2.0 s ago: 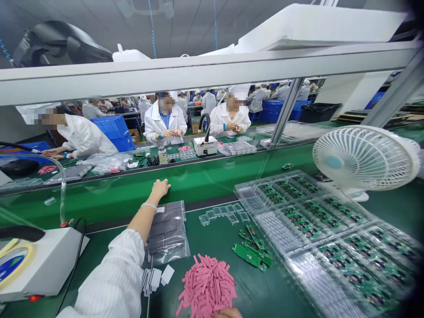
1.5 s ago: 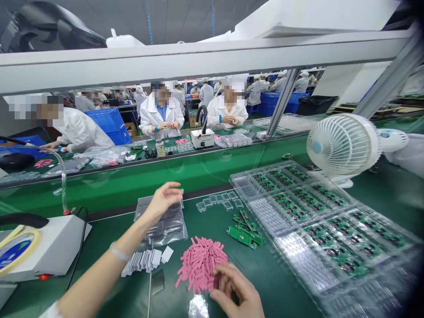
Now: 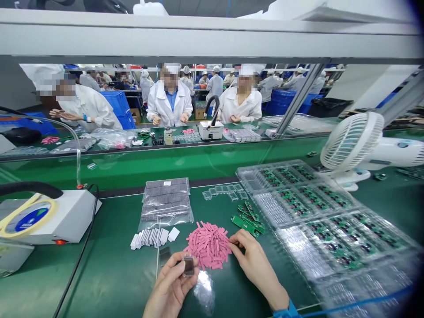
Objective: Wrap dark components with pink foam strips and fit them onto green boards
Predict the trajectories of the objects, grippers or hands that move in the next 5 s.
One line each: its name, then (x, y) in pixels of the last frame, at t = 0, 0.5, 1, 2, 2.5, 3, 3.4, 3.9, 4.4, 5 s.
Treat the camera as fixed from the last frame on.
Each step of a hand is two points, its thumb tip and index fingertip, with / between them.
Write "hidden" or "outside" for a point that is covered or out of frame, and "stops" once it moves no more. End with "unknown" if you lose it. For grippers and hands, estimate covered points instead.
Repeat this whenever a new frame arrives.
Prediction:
dark glass display panel: (189, 265) (190, 268) (179, 272) (155, 273) (171, 280) (178, 285) (178, 286) stops
clear plastic frame: (189, 266) (190, 268) (179, 273) (155, 275) (171, 282) (178, 287) (178, 288) stops
pink foam strip: (227, 242) (211, 251) (177, 262) (155, 264) (170, 269) (176, 274) (177, 275) stops
white backing plate: (174, 234) (174, 234) (174, 234) (178, 243) (183, 271) (188, 277) (188, 280) stops
left hand: (188, 260)/(187, 255) (189, 263)/(190, 260) (179, 266)/(182, 261) (153, 266)/(161, 266) (170, 273)/(175, 271) (176, 279)/(181, 277) (177, 281)/(183, 279) stops
right hand: (229, 241)/(231, 247) (214, 247)/(215, 257) (184, 259)/(183, 268) (176, 251)/(174, 246) (185, 282)/(183, 288) (191, 286)/(190, 295) (194, 286)/(190, 295) (193, 285)/(192, 296) (192, 286)/(192, 298) (197, 289)/(188, 293)

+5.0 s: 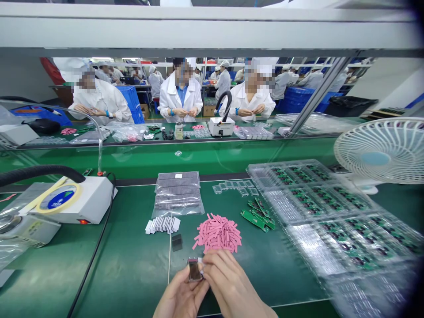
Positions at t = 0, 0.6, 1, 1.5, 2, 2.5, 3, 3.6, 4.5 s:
dark glass display panel: (194, 270) (178, 270) (183, 265) (182, 264) (181, 264) (200, 266) (208, 266) hidden hidden
clear plastic frame: (194, 272) (178, 272) (183, 267) (182, 266) (181, 265) (200, 267) (209, 270) (210, 266) (214, 259)
pink foam strip: (193, 261) (177, 260) (181, 255) (181, 255) (180, 255) (199, 255) (208, 259) hidden hidden
white backing plate: (201, 266) (189, 266) (193, 261) (193, 261) (193, 260) (215, 260) (214, 270) (213, 262) (216, 256)
left hand: (193, 264)/(199, 262) (177, 265)/(188, 263) (182, 260)/(190, 256) (182, 261)/(187, 257) (181, 260)/(190, 258) (197, 261)/(214, 257) (208, 263)/(213, 259) (213, 262)/(214, 256) (214, 253)/(215, 248)
right hand: (211, 272)/(203, 275) (225, 290)/(209, 283) (228, 291)/(214, 288) outside/(221, 317) (220, 261)/(212, 255) (219, 268)/(214, 249) (223, 283)/(215, 271) (222, 275)/(213, 270) (244, 242)/(234, 234)

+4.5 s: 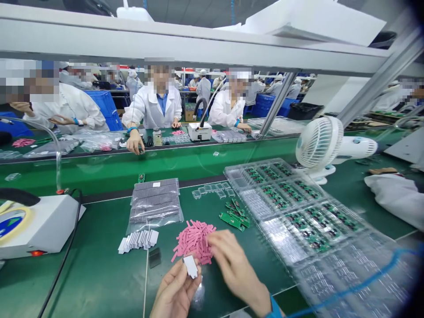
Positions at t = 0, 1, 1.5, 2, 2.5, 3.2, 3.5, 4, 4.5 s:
white backing plate: (191, 266) (188, 252) (188, 259) (188, 266) (188, 274) hidden hidden hidden hidden
green circuit board: (232, 221) (189, 264) (190, 266) (187, 268) (189, 270) (193, 267) (198, 262) (167, 166) (164, 162)
left hand: (189, 263)/(191, 256) (184, 260)/(185, 244) (184, 265)/(185, 246) (184, 268)/(178, 252) (189, 279)/(189, 271) (190, 275)/(193, 263) (193, 272)/(200, 270) (168, 167)/(168, 167) (167, 163)/(165, 164)
right hand: (217, 246)/(209, 239) (195, 260)/(196, 280) (198, 264)/(199, 280) (192, 263)/(190, 284) (195, 278)/(193, 275) (201, 276)/(201, 277) (206, 271)/(203, 274) (219, 236)/(216, 229) (217, 236)/(212, 232)

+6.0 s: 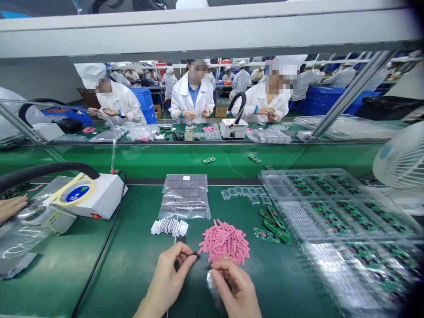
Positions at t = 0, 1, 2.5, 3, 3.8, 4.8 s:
dark glass display panel: (195, 255) (213, 264) (214, 268) (198, 280) (214, 278) (224, 304)
left hand: (194, 255)/(192, 262) (212, 271)/(217, 256) (214, 275)/(217, 261) (203, 287)/(196, 273) (226, 304)/(212, 275) (218, 290)/(213, 296)
right hand: (216, 267)/(213, 267) (221, 274)/(216, 277) (222, 278)/(219, 285) (237, 282)/(233, 290) (219, 307)/(211, 287) outside/(211, 287)

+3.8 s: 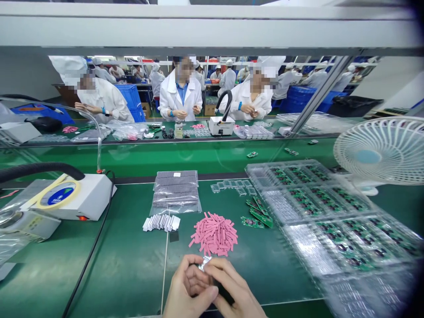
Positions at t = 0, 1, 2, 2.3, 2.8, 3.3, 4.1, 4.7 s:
dark glass display panel: (205, 264) (215, 286) (214, 281) (212, 277) (236, 269) (238, 266) (243, 256) (209, 260)
clear plastic frame: hidden hidden (217, 188) (217, 188) (217, 188) (223, 186) (223, 207) (204, 259)
left hand: (216, 285)/(203, 262) (209, 274)/(205, 281) (209, 268)/(206, 274) (206, 269)/(205, 279) (209, 266)/(204, 266) (216, 189)/(223, 193) (222, 212)/(225, 206) (202, 255)/(205, 250)
right hand: (210, 289)/(202, 273) (207, 304)/(202, 272) (208, 296)/(203, 266) (206, 290)/(204, 267) (228, 272)/(226, 261) (231, 266)/(228, 256) (239, 259)/(233, 245) (207, 268)/(203, 251)

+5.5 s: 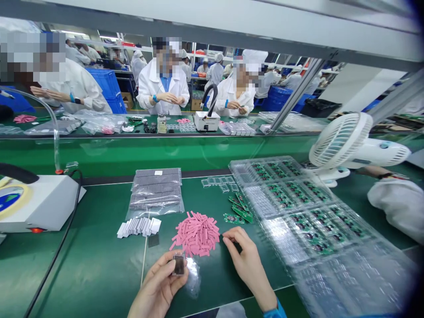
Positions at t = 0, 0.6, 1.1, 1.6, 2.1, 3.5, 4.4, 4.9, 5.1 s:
dark glass display panel: (178, 265) (182, 269) (178, 274) (152, 274) (142, 270) (164, 276) (157, 269) hidden hidden
clear plastic frame: (178, 265) (182, 269) (176, 275) (150, 276) (141, 272) (164, 278) (156, 271) hidden hidden
pink foam strip: (222, 236) (211, 243) (177, 264) (150, 265) (141, 260) (163, 267) (156, 259) hidden hidden
white backing plate: hidden hidden (156, 226) (156, 226) (160, 233) (174, 271) (169, 262) hidden hidden
clear plastic frame: (72, 164) (72, 164) (72, 164) (72, 164) (72, 164) (72, 164) (72, 164) (162, 157) (178, 154)
left hand: (178, 259)/(180, 252) (181, 262)/(184, 256) (175, 267)/(181, 261) (147, 268)/(154, 259) (140, 266)/(147, 259) (163, 271)/(173, 269) (156, 262)/(167, 259) unknown
right hand: (224, 237)/(222, 241) (213, 240)/(212, 247) (183, 262)/(183, 270) (158, 236)/(156, 231) (157, 240)/(155, 235) (203, 258)/(201, 264) (168, 171)/(167, 169) (163, 161)/(166, 158) (179, 160)/(182, 157)

